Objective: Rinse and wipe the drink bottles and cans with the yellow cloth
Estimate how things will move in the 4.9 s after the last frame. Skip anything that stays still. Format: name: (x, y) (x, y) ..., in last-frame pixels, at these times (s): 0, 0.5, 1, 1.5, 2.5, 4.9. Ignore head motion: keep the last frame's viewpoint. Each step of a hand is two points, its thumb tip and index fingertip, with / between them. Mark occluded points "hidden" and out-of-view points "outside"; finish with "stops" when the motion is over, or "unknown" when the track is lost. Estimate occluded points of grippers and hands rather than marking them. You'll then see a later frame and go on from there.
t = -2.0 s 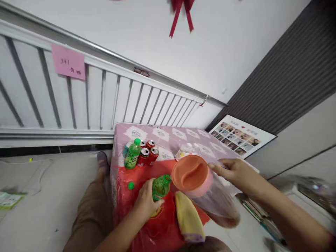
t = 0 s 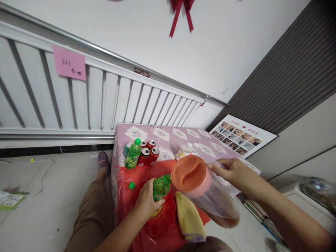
clear pitcher with orange lid: (203, 190) (203, 190) (202, 190) (200, 192) (204, 167) (189, 165)
green plastic drink bottle: (160, 188) (161, 188) (161, 188) (159, 188) (154, 192) (154, 192)
right hand: (205, 164)/(221, 175) (205, 163)/(219, 175) (205, 163)/(221, 175) (207, 167)/(219, 180) (221, 164)/(218, 175) unknown

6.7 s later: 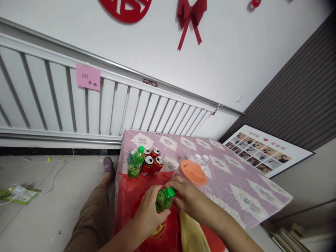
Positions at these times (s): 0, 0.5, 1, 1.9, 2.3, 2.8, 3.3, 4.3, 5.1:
green plastic drink bottle: (163, 201) (164, 202) (162, 201) (160, 199) (157, 201) (156, 202) (154, 202) stops
right hand: (176, 196)/(165, 192) (173, 197)/(167, 197) (166, 194)/(172, 194) (167, 196)/(174, 195) (173, 197)/(168, 191) (170, 199)/(167, 188) (173, 206)/(171, 190) (170, 195)/(168, 187) (170, 197)/(168, 188)

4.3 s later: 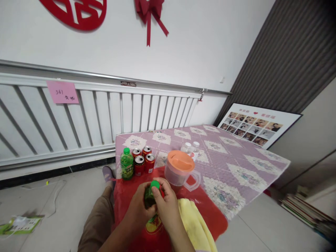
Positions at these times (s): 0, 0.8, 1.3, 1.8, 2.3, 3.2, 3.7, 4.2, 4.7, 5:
green bottle cap: (155, 185) (155, 186) (152, 189) (153, 191) (155, 191) (153, 192) (152, 189) (152, 188) stops
yellow cloth: (195, 225) (195, 225) (199, 226) (186, 222) (180, 217) (167, 205) (161, 198) (162, 214) (159, 206) (164, 217)
left hand: (153, 203)/(154, 185) (153, 203)/(152, 186) (154, 205)/(150, 186) (153, 207)/(150, 186) (154, 207)/(152, 186) (153, 207)/(150, 185) (152, 207)/(154, 181) (149, 205)/(149, 185) (152, 200)/(150, 182) (142, 205)/(148, 176)
right hand: (154, 187)/(153, 180) (155, 189)/(153, 181) (181, 205)/(183, 192) (190, 224)/(189, 207) unknown

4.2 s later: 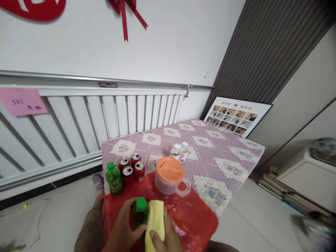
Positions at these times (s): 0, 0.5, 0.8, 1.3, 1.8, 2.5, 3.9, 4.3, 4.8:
green plastic drink bottle: (140, 216) (137, 215) (140, 217) (139, 215) (141, 213) (139, 212) (140, 208) (143, 213) (135, 214)
yellow cloth: (155, 225) (149, 220) (156, 228) (149, 223) (153, 223) (153, 219) (147, 211) (156, 219) (143, 206)
left hand: (139, 224)/(138, 201) (142, 219)/(138, 198) (131, 228)/(136, 192) (142, 224)/(140, 200) (139, 226)/(136, 196) (141, 218)/(138, 195) (145, 221)/(139, 201) (144, 223)/(138, 200) (147, 217)/(141, 200)
right hand: (156, 230)/(162, 208) (152, 219)/(158, 196) (159, 226)/(163, 205) (151, 224)/(158, 197) (156, 225)/(160, 202) (155, 217)/(165, 193) (146, 214)/(159, 189) (156, 218)/(163, 193) (148, 210)/(145, 182)

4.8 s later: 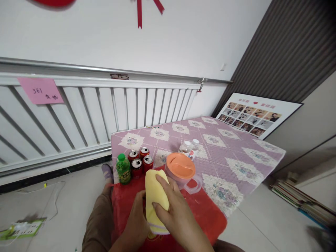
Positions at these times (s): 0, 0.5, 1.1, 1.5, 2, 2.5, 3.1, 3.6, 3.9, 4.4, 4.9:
green plastic drink bottle: (144, 206) (152, 206) (150, 205) (153, 206) (153, 207) (149, 208) (146, 207) (149, 209) stops
green bottle cap: (155, 195) (154, 194) (150, 194) (152, 193) (151, 194) (149, 198) (145, 196) (147, 199) stops
yellow cloth: (156, 200) (166, 223) (162, 220) (171, 219) (162, 221) (162, 219) (163, 215) (165, 223) (163, 218) (168, 224) (163, 228)
left hand: (156, 210)/(151, 193) (153, 213)/(147, 192) (148, 214)/(153, 189) (150, 203)/(148, 180) (151, 199)/(157, 192) (148, 202)/(158, 194) (146, 213)/(139, 189) (145, 219)/(150, 193) (148, 220)/(155, 193) (153, 223)/(146, 188) (147, 216)/(150, 193)
right hand: (159, 204)/(157, 176) (166, 219)/(166, 198) (164, 221)/(166, 195) (172, 220)/(174, 195) (164, 223)/(165, 196) unknown

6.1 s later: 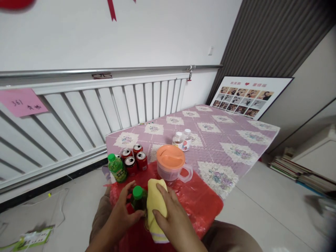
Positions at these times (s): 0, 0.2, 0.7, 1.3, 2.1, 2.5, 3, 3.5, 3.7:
yellow cloth: (157, 210) (153, 211) (158, 221) (156, 214) (154, 209) (156, 218) (155, 208) (157, 218) (159, 210)
right hand: (159, 211)/(157, 185) (156, 213)/(155, 186) (163, 226)/(159, 198) (157, 216)/(157, 189) (157, 209)/(156, 182) (159, 217)/(156, 193) (157, 209)/(155, 183) (160, 219)/(156, 194) (160, 210)/(158, 186)

